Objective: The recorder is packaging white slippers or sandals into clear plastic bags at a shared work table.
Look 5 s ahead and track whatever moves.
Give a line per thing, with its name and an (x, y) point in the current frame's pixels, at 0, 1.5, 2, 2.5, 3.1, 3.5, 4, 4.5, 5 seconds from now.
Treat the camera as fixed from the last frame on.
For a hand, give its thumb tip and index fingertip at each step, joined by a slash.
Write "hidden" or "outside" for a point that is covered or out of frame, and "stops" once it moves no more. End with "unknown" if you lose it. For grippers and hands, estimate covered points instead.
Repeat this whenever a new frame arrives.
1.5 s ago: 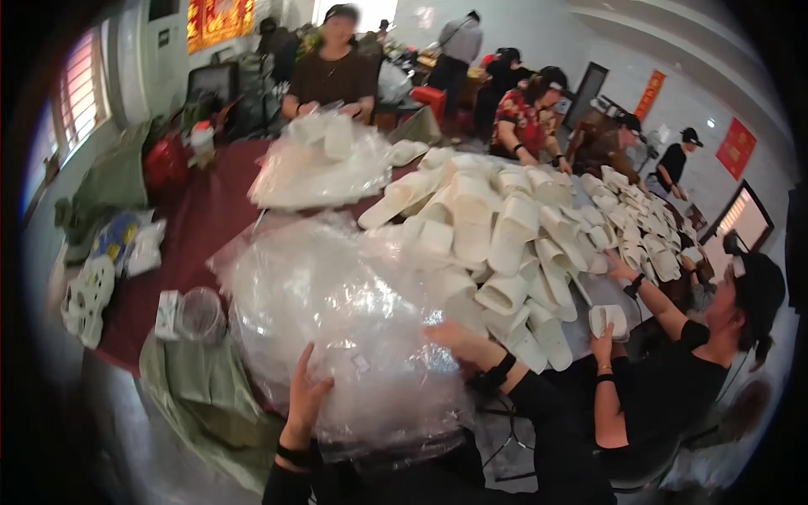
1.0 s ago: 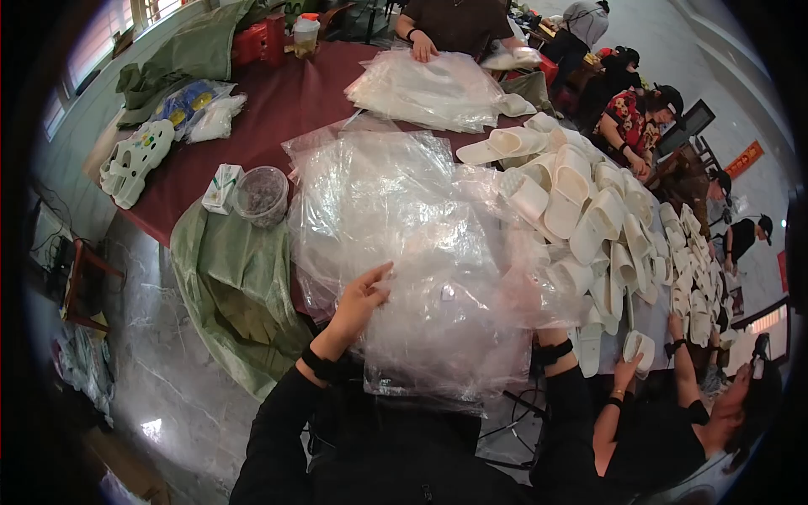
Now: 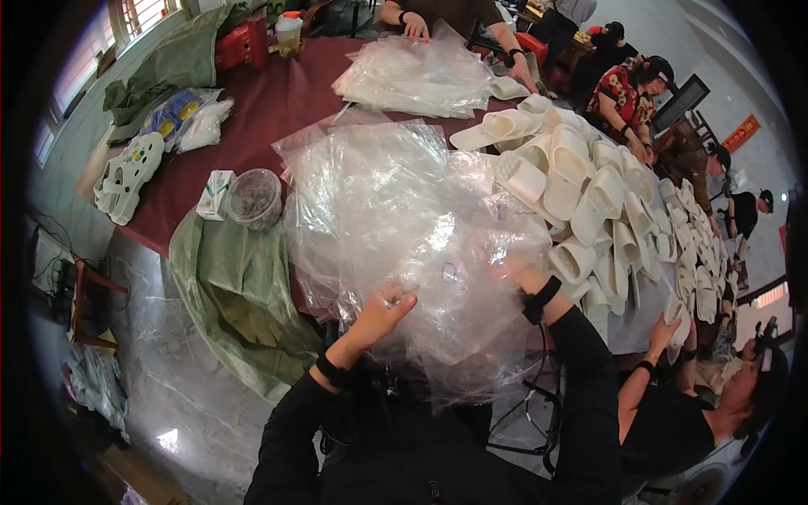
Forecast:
stack of clear plastic bags: (410, 259) (401, 263) (418, 266) (431, 277) (424, 251) (422, 253) (410, 237) (388, 221) (380, 213)
left hand: (419, 299)/(417, 287) (418, 306)/(415, 302) (401, 305)/(394, 279) (424, 348)/(447, 300) (421, 322)/(411, 296) (398, 278)/(386, 244) (382, 258)/(375, 221) (327, 213)/(320, 173) (324, 218)/(317, 176)
right hand: (484, 258)/(475, 231) (452, 272)/(446, 268) (514, 252)/(532, 244) (535, 288)/(532, 276) (493, 220)/(490, 203) (522, 257)/(519, 245) (489, 215)/(491, 201) (451, 189)/(465, 165) (433, 209)/(465, 184)

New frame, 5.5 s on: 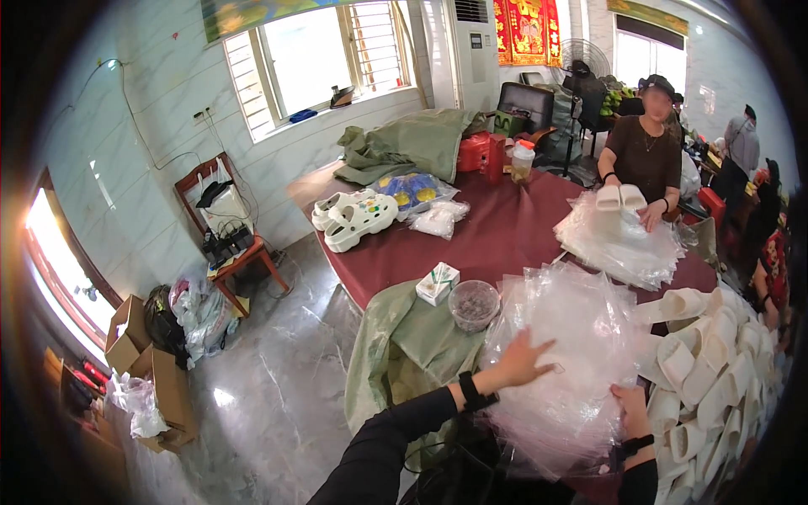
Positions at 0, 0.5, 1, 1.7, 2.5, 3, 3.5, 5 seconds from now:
stack of clear plastic bags: (562, 366) (572, 364) (586, 367) (593, 372) stops
round clear plastic tub: (473, 306) (473, 306) (473, 306) (474, 296) (576, 291) (570, 272) (585, 281) (585, 281)
pair of white slippers: (727, 387) (727, 387) (727, 387) (727, 387) (727, 387) (727, 387) (727, 387) (746, 358)
left hand: (550, 366)/(556, 339) (543, 433)/(559, 400) unknown
right hand: (612, 388)/(611, 383) (600, 392)/(618, 377) (554, 384)/(563, 358) (545, 365)/(565, 338) (544, 365)/(566, 338) (544, 362)/(566, 336) (576, 370)/(594, 350) (740, 373)/(741, 374)

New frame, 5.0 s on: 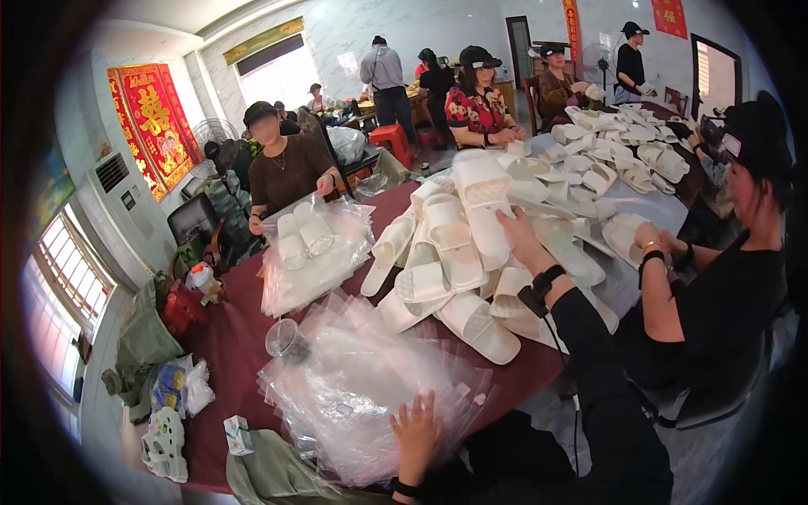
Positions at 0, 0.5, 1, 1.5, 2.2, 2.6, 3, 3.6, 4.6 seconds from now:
pair of white slippers: (486, 202) (392, 342) (404, 403) (407, 402) (410, 398) (414, 445) (417, 479) (420, 487) (420, 468)
clear plastic bag: hidden hidden hidden hidden hidden hidden (365, 390) (362, 388) (345, 398)
left hand: (440, 419)/(430, 396) (440, 423)/(433, 404) (448, 429)/(442, 415) (448, 427)/(444, 418) (451, 420)/(441, 413) (429, 437)/(419, 421) (398, 465)/(384, 442) (381, 455)/(385, 436) (348, 433)/(347, 416)
right hand: (495, 215)/(501, 211) (440, 367)/(432, 346) (426, 418)/(413, 406) (425, 396)/(415, 377) (408, 391)/(401, 383) (445, 442)/(430, 428) (432, 479)/(416, 469) (446, 481)/(430, 473) (447, 470)/(441, 463)

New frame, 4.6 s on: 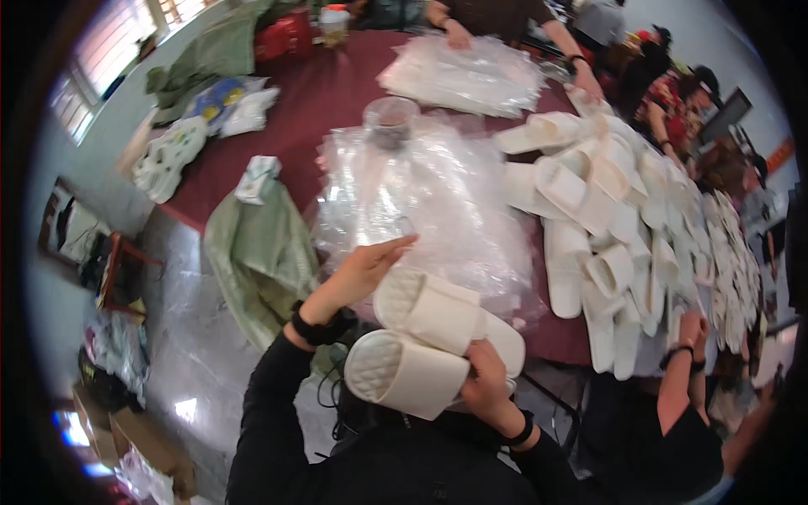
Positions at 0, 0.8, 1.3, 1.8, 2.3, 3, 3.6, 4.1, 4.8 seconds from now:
pair of white slippers: (432, 343) (488, 296) (480, 284) (493, 278) (495, 270) (493, 262) (449, 241) (453, 248) (443, 231)
clear plastic bag: (429, 221) (419, 238) (488, 247) (502, 245) (504, 241) (484, 224) (446, 238) (445, 240) (437, 233)
left hand: (402, 256)/(414, 238) (462, 291)/(480, 270) (438, 291)/(458, 269) (441, 283)/(465, 265) (421, 276)/(420, 235) (412, 278)/(400, 246) (414, 288)/(408, 258) (395, 287)/(392, 258) (383, 273)/(370, 250)
right hand: (455, 368)/(459, 358) (495, 302)/(504, 286) (454, 286)/(462, 281) (429, 279)/(448, 279) (423, 279)/(427, 268) (425, 311)/(427, 292) (454, 314)/(461, 287) (466, 333)/(480, 296) (448, 308)/(471, 276)

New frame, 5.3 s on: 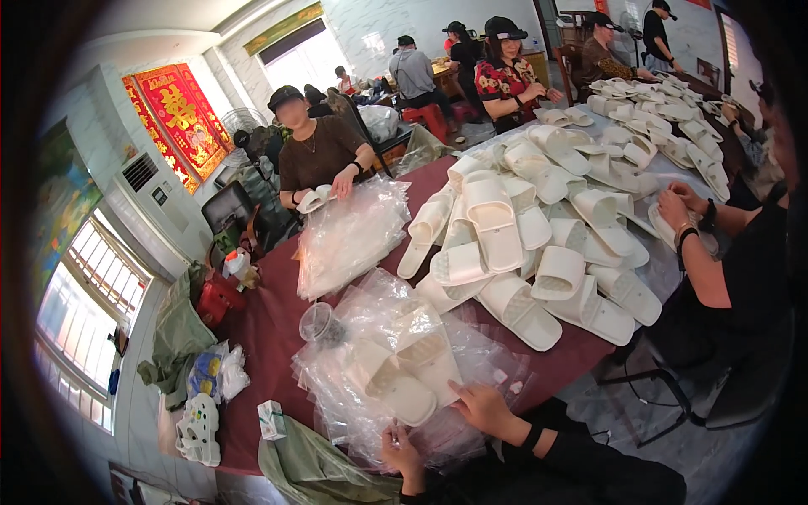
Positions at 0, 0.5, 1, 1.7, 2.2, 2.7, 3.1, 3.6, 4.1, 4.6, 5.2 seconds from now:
pair of white slippers: (404, 366) (410, 363) (408, 358) (399, 364) (394, 364) (393, 424) outside outside outside hidden hidden
clear plastic bag: (401, 374) (407, 372) (408, 369) (402, 375) (399, 379) (399, 436) outside outside outside hidden hidden
clear plastic bag: hidden hidden hidden hidden hidden hidden hidden hidden hidden (402, 386) (449, 384)
left hand: (400, 427)/(397, 420) (408, 426)/(405, 425) (413, 425)/(410, 429) (428, 436)/(424, 442) (410, 427)/(414, 429) (336, 465)/(337, 463) outside outside (311, 500)/(318, 502) (315, 483)/(308, 477) (447, 459)/(451, 444)
right hand: (456, 405)/(451, 380) (461, 397)/(453, 372) (459, 405)/(457, 388) (447, 411)/(448, 405) (438, 434)/(446, 427) (456, 429)/(446, 413) (439, 437)/(430, 413) (440, 433)/(431, 410) (439, 432)/(431, 410) (439, 434)/(427, 411) (442, 429)/(429, 417)

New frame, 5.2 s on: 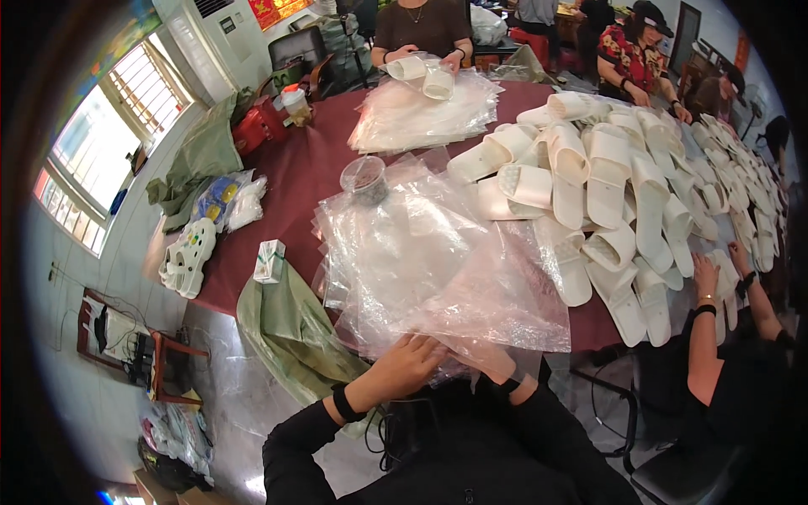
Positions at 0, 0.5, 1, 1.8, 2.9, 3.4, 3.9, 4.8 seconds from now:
pair of white slippers: (568, 173) (568, 173) (568, 173) (568, 173) (630, 164) (457, 309) (458, 305) (469, 389)
clear plastic bag: (473, 290) (434, 272) (450, 263) stops
left hand: (431, 367)/(443, 353) (418, 316)/(438, 291) (422, 282)/(416, 246) (446, 298)/(437, 257) unknown
right hand: (437, 334)/(432, 315) (441, 330)/(429, 303) (446, 316)/(457, 269) (528, 317)/(519, 299) (619, 165)/(627, 159) (462, 320)/(448, 296) (458, 331)/(451, 302) (498, 432)/(469, 392)

